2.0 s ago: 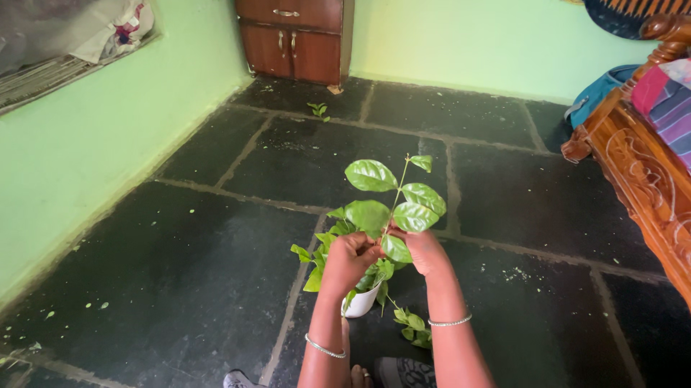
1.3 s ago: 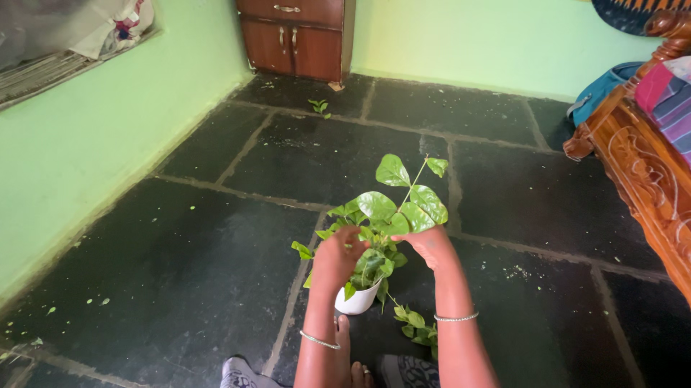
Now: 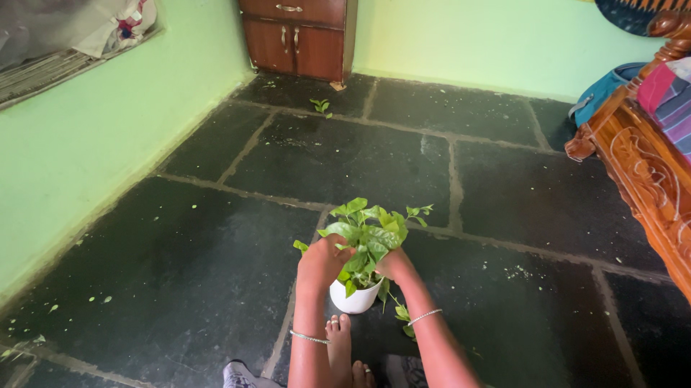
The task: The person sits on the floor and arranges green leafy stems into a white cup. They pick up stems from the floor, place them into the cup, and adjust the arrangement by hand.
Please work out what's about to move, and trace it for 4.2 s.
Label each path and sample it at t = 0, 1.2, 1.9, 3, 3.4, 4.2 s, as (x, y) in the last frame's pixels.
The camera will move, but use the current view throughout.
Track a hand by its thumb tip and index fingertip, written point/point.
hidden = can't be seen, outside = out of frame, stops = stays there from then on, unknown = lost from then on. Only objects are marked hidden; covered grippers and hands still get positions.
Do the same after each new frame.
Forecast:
short sprig with pale leaves: (406, 318) (406, 318) (406, 318) (403, 310) (402, 318) (403, 253)
left hand: (353, 251)/(343, 243) (349, 249)/(339, 241) (347, 250)/(337, 241) (353, 251)/(343, 242) (354, 251)/(345, 243) (379, 279)/(372, 257)
right hand: (368, 258)/(368, 251) (410, 271)/(408, 271) (401, 296)/(397, 287) (411, 301)/(408, 296) (413, 297)/(409, 296) (434, 230)/(430, 226)

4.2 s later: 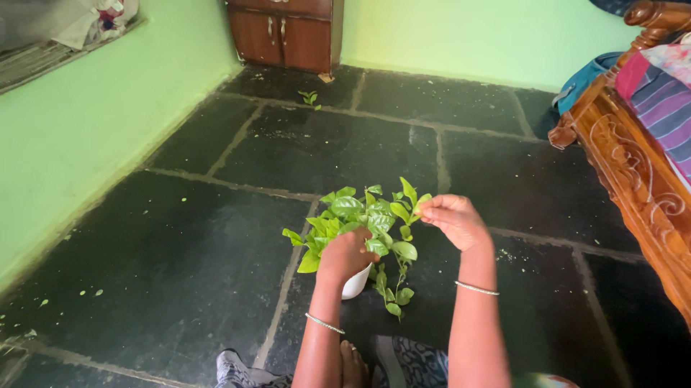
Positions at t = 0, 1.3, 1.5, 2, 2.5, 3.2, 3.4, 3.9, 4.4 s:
short sprig with pale leaves: (406, 219) (376, 207) (383, 208) (381, 215) (362, 231) (345, 240) (343, 240) hidden hidden
left hand: (376, 259)/(368, 238) (365, 240)/(362, 235) (364, 240)/(355, 238) (342, 252)/(339, 253) (337, 249)/(332, 241) (344, 249)/(339, 234) (344, 244)/(334, 235) (333, 249)/(323, 245) (307, 243)/(307, 247)
right hand: (428, 211)/(425, 207) (368, 230)/(369, 200) (371, 226)/(368, 207) (372, 229)/(369, 226) (360, 251)/(351, 247) (347, 278)/(340, 259) (349, 278)/(338, 256) (362, 273)/(350, 267) (381, 245)/(372, 240)

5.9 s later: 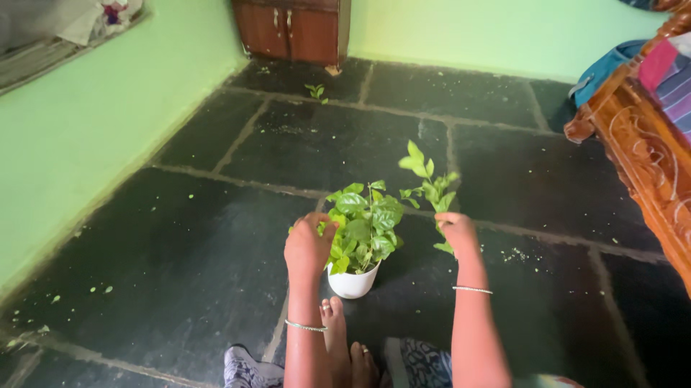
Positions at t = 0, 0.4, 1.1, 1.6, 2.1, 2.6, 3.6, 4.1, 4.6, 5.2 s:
thin stem with small leaves: (443, 203) hidden (345, 251) (408, 197) (384, 209) (355, 233) (362, 246) (356, 241) (352, 243) hidden
stem with long lime-green leaves: (428, 183) (316, 172) (290, 211) (270, 212) (266, 212) (263, 213) (264, 212) (266, 211) (266, 213) (304, 210)
left hand: (335, 225)/(324, 220) (352, 210)/(335, 199) (329, 210)/(331, 204) (304, 208)/(307, 204) (300, 209)/(303, 203) (300, 207)/(303, 202) (302, 207)/(304, 202) (303, 207)/(305, 202) (303, 208)/(304, 203) (336, 219)/(338, 211)
right hand: (439, 223)/(436, 216) (395, 228)/(382, 218) (383, 227)/(372, 205) (407, 203)/(404, 190) (380, 222)/(383, 214) (359, 248)/(361, 241) (356, 263)/(359, 261) (361, 250)/(362, 254) (360, 255)/(362, 259) (377, 208)/(372, 204)

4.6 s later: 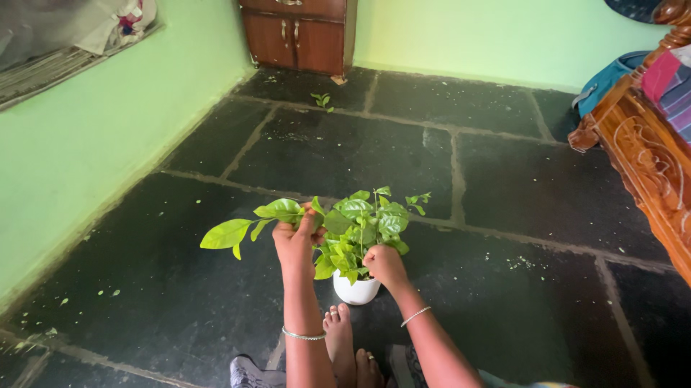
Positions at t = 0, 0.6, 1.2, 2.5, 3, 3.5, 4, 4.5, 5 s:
stem with long lime-green leaves: (274, 216) (311, 214) (341, 211) (387, 190) (349, 195) (355, 195) (403, 183) (443, 182) (400, 188)
left hand: (310, 212)/(311, 207) (342, 223)/(344, 215) (361, 216)/(354, 222) (304, 212)/(301, 200) (379, 219)/(370, 207) (366, 223)/(363, 224) (371, 228)/(371, 220) (354, 226)/(355, 221) (382, 236)/(379, 228)
right hand: (365, 260)/(367, 264) (383, 213)/(378, 209) (373, 234)/(372, 233) (413, 210)/(411, 206) (382, 217)/(377, 209) (378, 211)/(376, 202) (398, 202)/(398, 201) (430, 193)/(428, 191) (396, 207)/(395, 202)

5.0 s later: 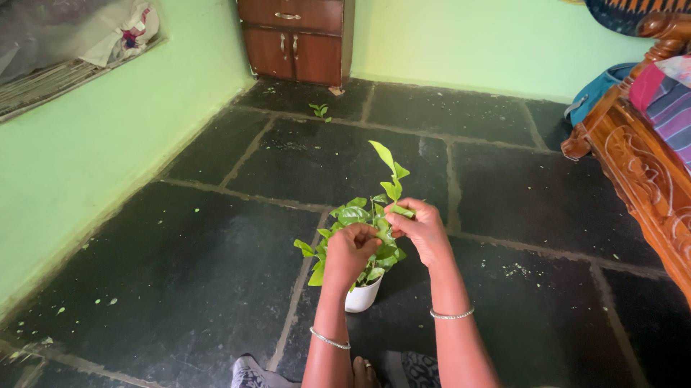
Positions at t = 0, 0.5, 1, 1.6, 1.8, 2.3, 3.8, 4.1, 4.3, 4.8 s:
stem with long lime-green leaves: (394, 196) (423, 196) (431, 197) (392, 220) (392, 225) (401, 224) (393, 243) (403, 248) stops
left hand: (378, 243)/(375, 235) (341, 233)/(340, 227) (327, 231)/(328, 226) (326, 231)/(327, 226) (326, 231)/(327, 226) (326, 229)/(327, 225) (323, 229)/(324, 226) (321, 230)/(321, 225) (319, 229)/(317, 224) (303, 245)/(290, 238)
right hand: (390, 215)/(389, 210) (414, 208)/(413, 201) (422, 211)/(421, 205) (395, 242)/(396, 238) (393, 247)/(394, 242) (398, 242)/(396, 235) (392, 255)/(399, 250) (404, 250)/(411, 248) (407, 247)/(413, 246) (415, 254)/(419, 249)

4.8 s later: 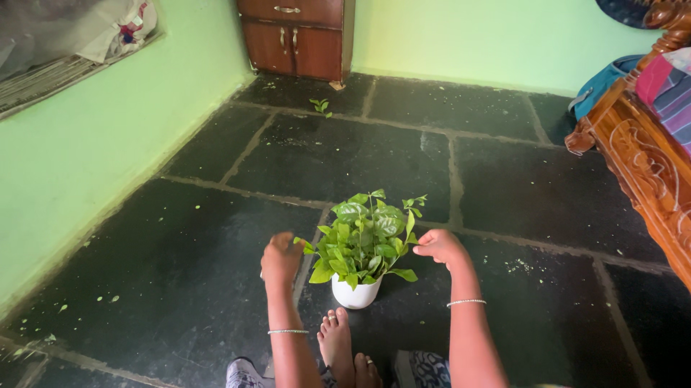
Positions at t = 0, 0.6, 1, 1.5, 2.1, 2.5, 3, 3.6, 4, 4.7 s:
bunch of green leafy stems: (363, 239) (363, 239) (361, 220) (379, 210) (393, 205) (389, 211) (398, 209) (401, 206) (409, 203) (443, 231)
left hand: (303, 242)/(290, 235) (354, 290)/(328, 260) (369, 274)/(350, 242) (402, 273)/(374, 228) (372, 247)/(353, 209) (354, 244)/(337, 217) (382, 266)/(349, 225) (404, 269)/(380, 224) (409, 269)/(391, 225) (381, 251)/(367, 222)
right hand: (416, 250)/(420, 245) (394, 272)/(398, 249) (359, 272)/(361, 247) (382, 250)/(384, 232) (400, 234)/(400, 222) (393, 240)/(395, 228) (398, 234)/(399, 223) (412, 230)/(407, 217) (423, 224)/(417, 211) (433, 242)/(438, 231)

